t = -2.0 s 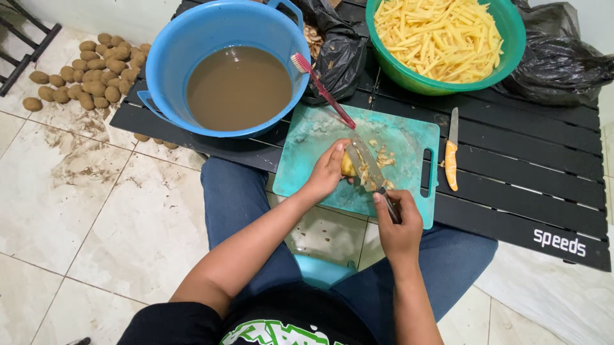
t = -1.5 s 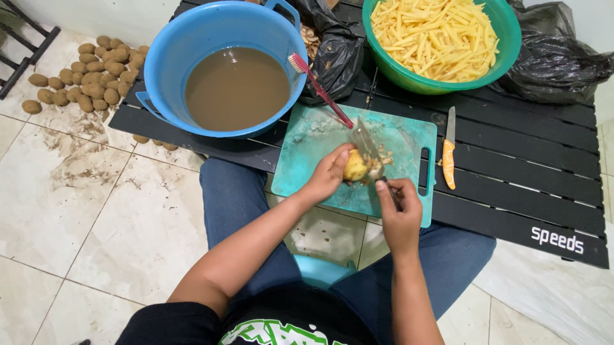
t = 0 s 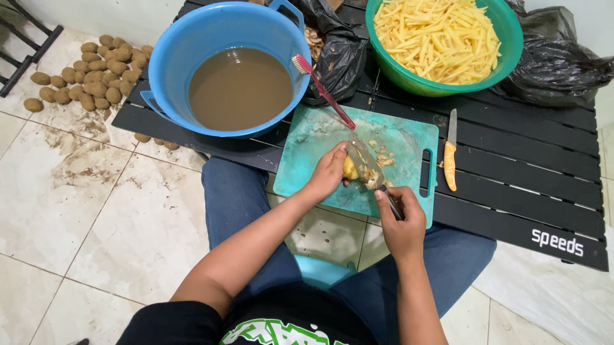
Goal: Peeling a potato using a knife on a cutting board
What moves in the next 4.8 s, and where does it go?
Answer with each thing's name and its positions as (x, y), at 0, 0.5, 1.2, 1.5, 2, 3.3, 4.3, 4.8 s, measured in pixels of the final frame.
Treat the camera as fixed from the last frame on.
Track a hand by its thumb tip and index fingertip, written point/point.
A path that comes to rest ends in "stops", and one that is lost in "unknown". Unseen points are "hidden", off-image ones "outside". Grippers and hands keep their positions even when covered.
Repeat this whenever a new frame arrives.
partly peeled yellow potato: (351, 167) (362, 171) (351, 165) (361, 169) (353, 151) (351, 155) (352, 163) (355, 163)
black-handled peeler knife: (374, 176) (382, 164) (374, 175) (395, 162) (382, 169) (369, 175) (366, 155) (378, 145)
left hand: (343, 147)/(359, 149) (354, 155)/(367, 158) (343, 145)/(360, 147) (351, 154)/(368, 154) (346, 146)/(344, 140) (349, 137)/(350, 141) (349, 147)/(352, 145) (352, 153)/(358, 147)
right hand: (381, 193)/(385, 199) (389, 182)/(393, 187) (382, 193)/(386, 198) (400, 183)/(403, 188) (391, 192)/(390, 194) (379, 193)/(380, 196) (372, 169)/(374, 176) (384, 162)/(386, 166)

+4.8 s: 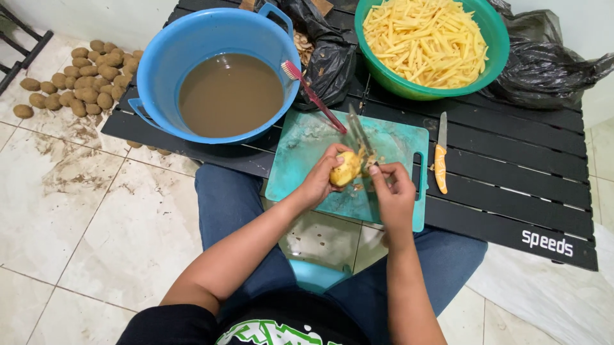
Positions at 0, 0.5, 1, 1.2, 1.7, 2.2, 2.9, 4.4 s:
partly peeled yellow potato: (345, 168) (337, 146) (338, 160) (347, 163) (336, 161) (350, 171) (344, 163) (352, 170)
black-handled peeler knife: (367, 150) (355, 178) (358, 170) (371, 160) (362, 177) (375, 161) (381, 162) (378, 152)
left hand: (342, 158)/(348, 152) (328, 133)/(330, 137) (334, 139)/(340, 136) (342, 147)/(347, 143) (333, 142)/(333, 143) (349, 157)/(354, 151) (336, 149)/(349, 146) (344, 155)/(355, 158)
right hand: (374, 167)/(376, 171) (357, 193)/(365, 196) (361, 187)/(367, 191) (376, 178)/(376, 184) (369, 192)/(370, 201) (378, 175)/(382, 179) (385, 180)/(388, 184) (382, 169)/(383, 174)

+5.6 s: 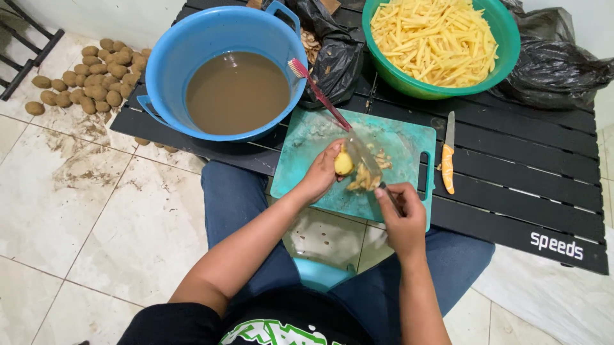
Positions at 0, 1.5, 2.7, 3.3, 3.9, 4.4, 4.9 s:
partly peeled yellow potato: (344, 162) (349, 169) (353, 161) (349, 167) (355, 166) (351, 169) (361, 170)
black-handled peeler knife: (375, 175) (383, 190) (380, 189) (376, 177) (387, 171) (375, 183) (401, 161)
left hand: (338, 145)/(349, 140) (363, 188)/(362, 156) (359, 181)/(357, 145) (358, 179)/(356, 143) (367, 183)/(359, 150) (355, 180)/(357, 154) (364, 189)/(362, 156)
right hand: (380, 192)/(386, 195) (388, 206)/(397, 207) (383, 205)/(394, 205) (381, 191)/(390, 193) (392, 189)/(399, 188) (380, 197)/(390, 199) (403, 180)/(408, 184)

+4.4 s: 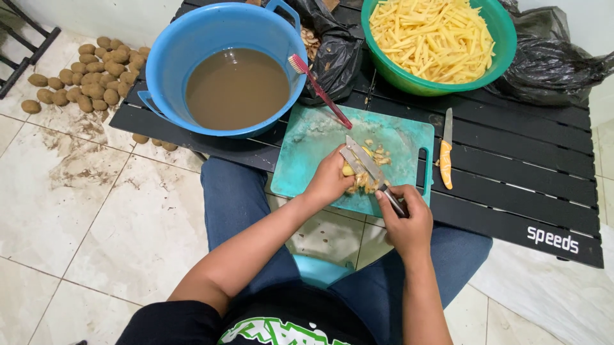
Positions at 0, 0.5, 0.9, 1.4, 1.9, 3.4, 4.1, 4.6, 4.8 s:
black-handled peeler knife: (375, 178) (400, 157) (380, 182) (402, 160) (387, 181) (399, 164) (385, 167) (381, 186) (382, 179)
left hand: (355, 176)/(357, 150) (364, 184)/(362, 152) (362, 179)/(356, 150) (365, 185)/(363, 153) (359, 175)/(355, 142) (364, 178)/(355, 150) (365, 187)/(358, 158) (358, 184)/(354, 158) (363, 187)/(359, 157)
right hand: (380, 192)/(389, 194) (402, 175)/(407, 179) (385, 196)/(393, 198) (403, 178)/(409, 179) (390, 198)/(399, 196) (401, 183)/(407, 186) (390, 183)/(394, 187) (386, 204)/(393, 205) (389, 194)/(395, 197)

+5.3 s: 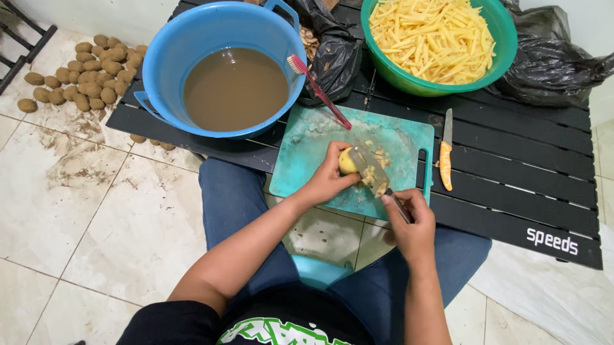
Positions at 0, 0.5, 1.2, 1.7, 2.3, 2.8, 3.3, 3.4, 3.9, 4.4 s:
partly peeled yellow potato: (349, 161) (356, 163) (358, 171) (349, 166) (349, 168) (355, 168) (349, 157) (346, 157) (350, 162) (347, 167)
black-handled peeler knife: (381, 183) (395, 164) (386, 163) (378, 181) (380, 187) (391, 165) (387, 181) (380, 183) (388, 165) (378, 175)
left hand: (361, 180)/(351, 149) (361, 183)/(354, 152) (362, 191)/(360, 163) (350, 177)/(354, 156) (348, 177)/(352, 157) (357, 182)/(351, 153) (347, 161)/(351, 147) (344, 159)/(351, 148) (343, 162)/(353, 152) (343, 162)/(354, 153)
right hand: (386, 199)/(393, 198) (400, 183)/(403, 186) (390, 178)/(394, 183) (384, 196)/(391, 198) (383, 204)/(389, 205) (396, 181)/(400, 186) (390, 197)/(396, 198) (383, 198)/(390, 202) (390, 183)/(395, 188) (382, 192)/(388, 195)

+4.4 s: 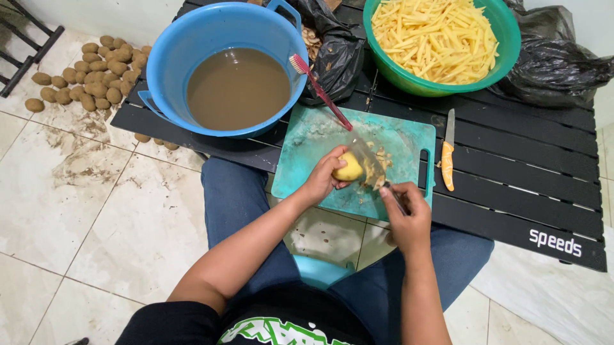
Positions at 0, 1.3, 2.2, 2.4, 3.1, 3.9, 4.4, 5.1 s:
partly peeled yellow potato: (348, 167) (343, 152) (337, 156) (350, 163) (350, 160) (357, 142) (363, 149) (351, 144)
black-handled peeler knife: (379, 175) (395, 157) (363, 167) (392, 154) (396, 156) (394, 165) (389, 153) (393, 150)
left hand: (344, 162)/(355, 153) (333, 132)/(353, 151) (337, 135)/(350, 158) (349, 141)/(361, 164) (350, 136)/(362, 161) (367, 148)/(362, 128) (367, 172)/(367, 133) (347, 125)/(362, 133)
right hand: (383, 192)/(389, 195) (396, 175)/(401, 180) (368, 182)/(372, 189) (395, 171)/(396, 177) (397, 175)/(402, 180) (399, 178)/(397, 184) (381, 162)/(377, 162) (386, 168)/(392, 174)

